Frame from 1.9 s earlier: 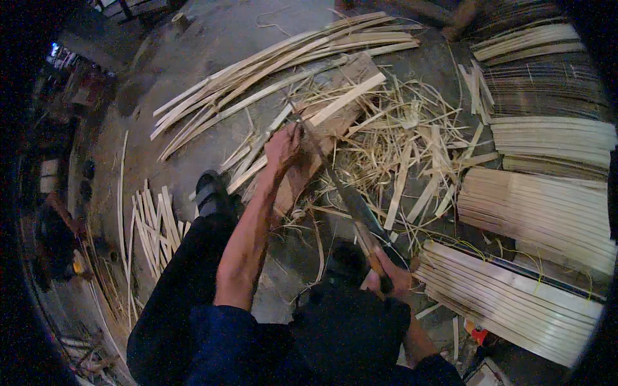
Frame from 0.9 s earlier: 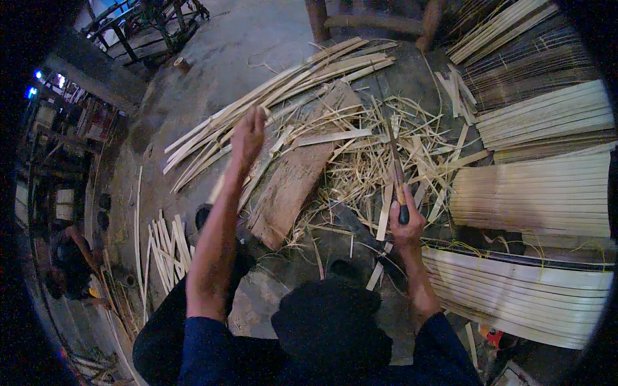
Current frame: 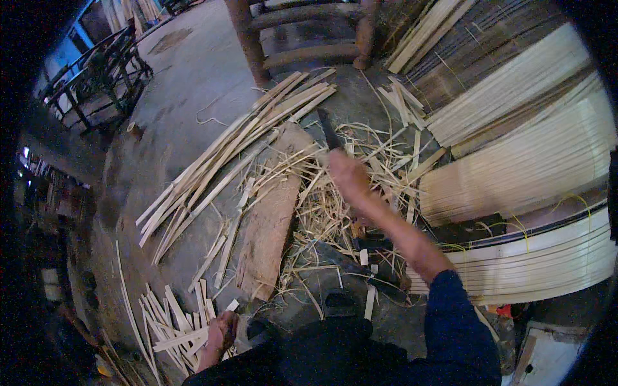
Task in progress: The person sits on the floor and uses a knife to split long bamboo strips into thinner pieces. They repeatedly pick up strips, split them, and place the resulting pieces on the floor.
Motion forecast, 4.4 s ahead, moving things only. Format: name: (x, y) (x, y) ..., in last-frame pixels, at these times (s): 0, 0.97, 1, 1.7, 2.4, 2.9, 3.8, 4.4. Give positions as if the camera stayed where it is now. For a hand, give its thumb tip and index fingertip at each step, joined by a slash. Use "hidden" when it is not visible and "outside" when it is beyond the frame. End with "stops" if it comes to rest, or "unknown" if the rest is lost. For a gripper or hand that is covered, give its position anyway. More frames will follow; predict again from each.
hand saw: (331, 140) (366, 183) (366, 184) (361, 183) stops
short bamboo strip: (193, 335) (218, 317) (218, 317) (218, 317) (215, 317) (213, 312) (199, 283) (209, 271)
short bamboo strip: (200, 343) (222, 320) stops
long bamboo strip: hidden (223, 177) (225, 178) (240, 244) (254, 242) (245, 249) (227, 256) (242, 240)
left hand: (234, 315)/(234, 316) (189, 213)/(185, 206) (190, 215)/(187, 208) (222, 275)/(211, 264) (185, 304)/(183, 302) (185, 306)/(185, 304) (179, 307)/(181, 304) (182, 302)/(184, 301)
right hand: (343, 163)/(340, 158) (381, 237)/(382, 228) (379, 237)/(380, 229) (257, 238)/(244, 223) (259, 313)/(253, 305) (265, 295)/(251, 290) (241, 252)/(227, 249) (240, 226)/(235, 218)

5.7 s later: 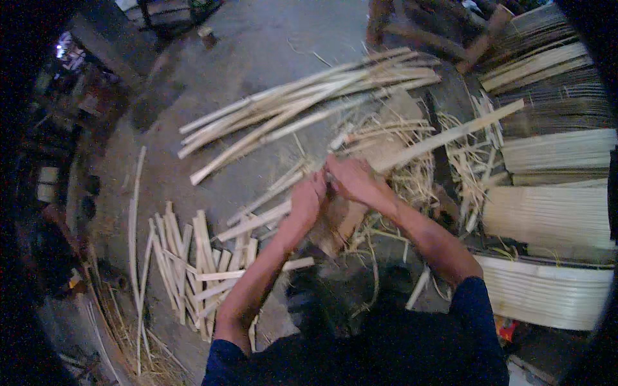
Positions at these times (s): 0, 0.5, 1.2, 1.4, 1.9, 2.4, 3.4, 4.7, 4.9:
hand saw: (441, 169) (441, 169) (443, 171) (465, 181) (511, 197) (419, 207) (379, 179) (384, 182) (399, 187)
short bamboo strip: (266, 218) (299, 197) (292, 194) (302, 192) (298, 192) (303, 189) (298, 189) (304, 188) (306, 190)
long bamboo strip: (381, 164) (390, 120) (397, 141) (402, 139) (400, 135) (392, 140) (388, 135) (397, 135) (413, 133)
left hand: (326, 185)/(324, 177) (316, 176)/(310, 169) (360, 169)/(348, 163) (364, 167)/(352, 162) (356, 158)/(350, 162) (355, 155)/(348, 160) (342, 153)/(340, 156) (355, 157)/(350, 161) (361, 157)/(352, 152)
right hand: (338, 180)/(336, 164) (372, 201)/(372, 187) (441, 231)/(450, 220) (472, 231)/(472, 229) (484, 282)/(481, 274) (435, 246)/(442, 226) (406, 240)/(412, 215) (404, 236)/(409, 214) (425, 235)/(428, 213)

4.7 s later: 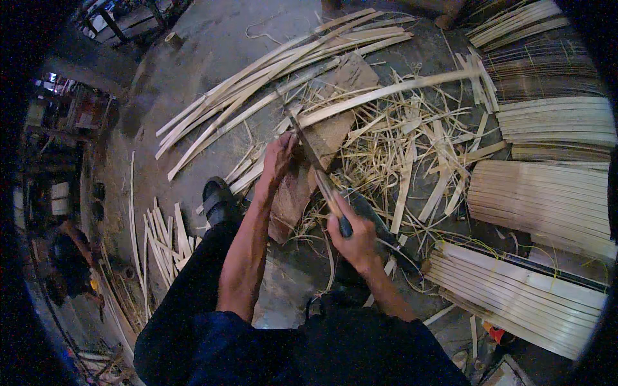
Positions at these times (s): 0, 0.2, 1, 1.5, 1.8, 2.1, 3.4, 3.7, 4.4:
hand saw: (314, 164) (326, 168) (466, 188) (443, 168) stops
short bamboo strip: (249, 177) (247, 179) (259, 170) (259, 170) (243, 181) (245, 188) (224, 209) (236, 202) (239, 207)
long bamboo strip: (343, 106) (358, 100) (427, 114) (343, 19) (244, 59) (246, 141) (252, 187) (264, 181) (269, 185)
left hand: (294, 138)/(294, 142) (296, 138)/(290, 134) (387, 153)/(383, 146) (213, 90)/(221, 88) (155, 160)/(163, 173) (184, 234)/(189, 247) (198, 235)/(199, 233) stops
right hand: (336, 224)/(343, 198) (352, 226)/(362, 198) (455, 259)/(469, 243) (347, 198)/(348, 182) (267, 154)/(264, 145) (289, 175)/(281, 167) (261, 169)/(256, 160) (288, 154)/(295, 148) (290, 165)/(303, 154)

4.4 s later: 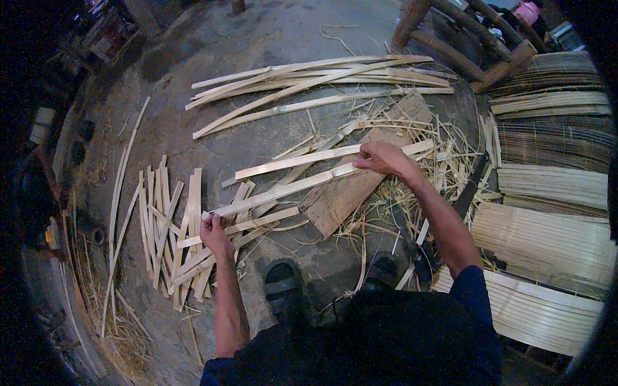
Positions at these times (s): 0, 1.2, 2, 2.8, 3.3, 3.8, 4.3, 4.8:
hand saw: (465, 196) (465, 196) (475, 220) (406, 202) (398, 209) (404, 209) (405, 215) (439, 171)
short bamboo strip: (283, 191) (290, 162) (314, 181) (314, 184) (314, 184) (314, 179) (317, 186) (339, 148)
long bamboo strip: (323, 178) (310, 107) (354, 149) (356, 155) (355, 155) (356, 151) (300, 187) (300, 135)
left hand: (214, 214)/(212, 214) (320, 144)/(308, 154) (367, 166)/(356, 161) (369, 157)/(359, 159) (365, 154)/(357, 160) (365, 152)/(357, 159) (369, 157)/(359, 163) (389, 89)/(376, 102)
right hand: (355, 165)/(366, 159) (403, 208)/(407, 197) (456, 261)/(457, 261) (424, 248)/(429, 226) (425, 262)/(420, 250) (431, 275)/(434, 254) (423, 270)/(430, 246) (431, 218)/(442, 200)

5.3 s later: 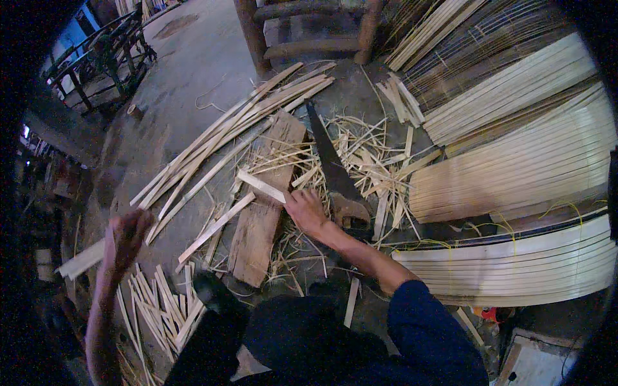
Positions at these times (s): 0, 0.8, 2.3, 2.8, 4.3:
short bamboo strip: (92, 257) (176, 329) (185, 332) stops
long bamboo strip: (97, 255) (178, 329) (191, 334) stops
short bamboo strip: (217, 227) (217, 227) (274, 159) (210, 231) (200, 270)
long bamboo strip: (208, 148) (208, 148) (222, 178) (262, 230) (264, 226)
left hand: (146, 218)/(143, 220) (209, 300)/(209, 299) (169, 238)/(168, 237) (215, 267)/(209, 258) (180, 291)/(181, 290)
right hand: (290, 202)/(291, 190) (310, 196)/(312, 185) (299, 226)/(303, 220) (259, 222)/(256, 214) (225, 246)/(219, 238)

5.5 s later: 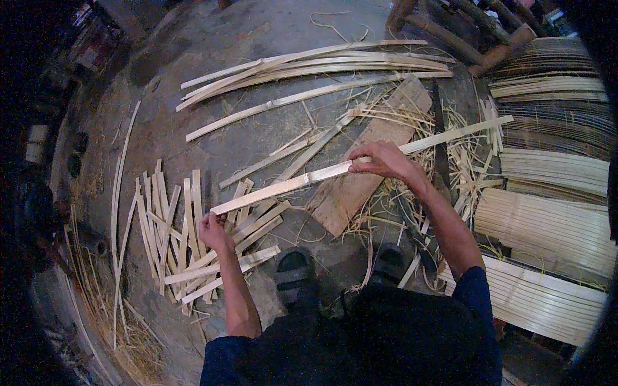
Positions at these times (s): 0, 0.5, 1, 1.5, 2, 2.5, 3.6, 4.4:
hand saw: (440, 159) (440, 159) (440, 159) (440, 159) (434, 153) (480, 188) (377, 162) (370, 161)
short bamboo strip: (285, 186) (287, 188) (271, 193) (280, 196) (291, 179) (293, 166) (291, 167) (287, 168)
long bamboo strip: (367, 161) (374, 162) (397, 145) (426, 123) (407, 93) (389, 105) (383, 122) (381, 125)
left hand: (211, 213)/(211, 214) (211, 216)/(207, 215) (345, 177)/(338, 157) (341, 164)/(332, 154) (350, 150)/(329, 151) (346, 133)/(337, 142) (333, 135)/(324, 139) (333, 128)/(322, 138)
right hand: (353, 170)/(354, 159) (354, 166)/(359, 160) (349, 162)/(354, 145) (353, 165)/(358, 146) (424, 221)/(432, 203) (461, 258)/(463, 254) (395, 244)/(404, 215) (394, 234)/(402, 209)

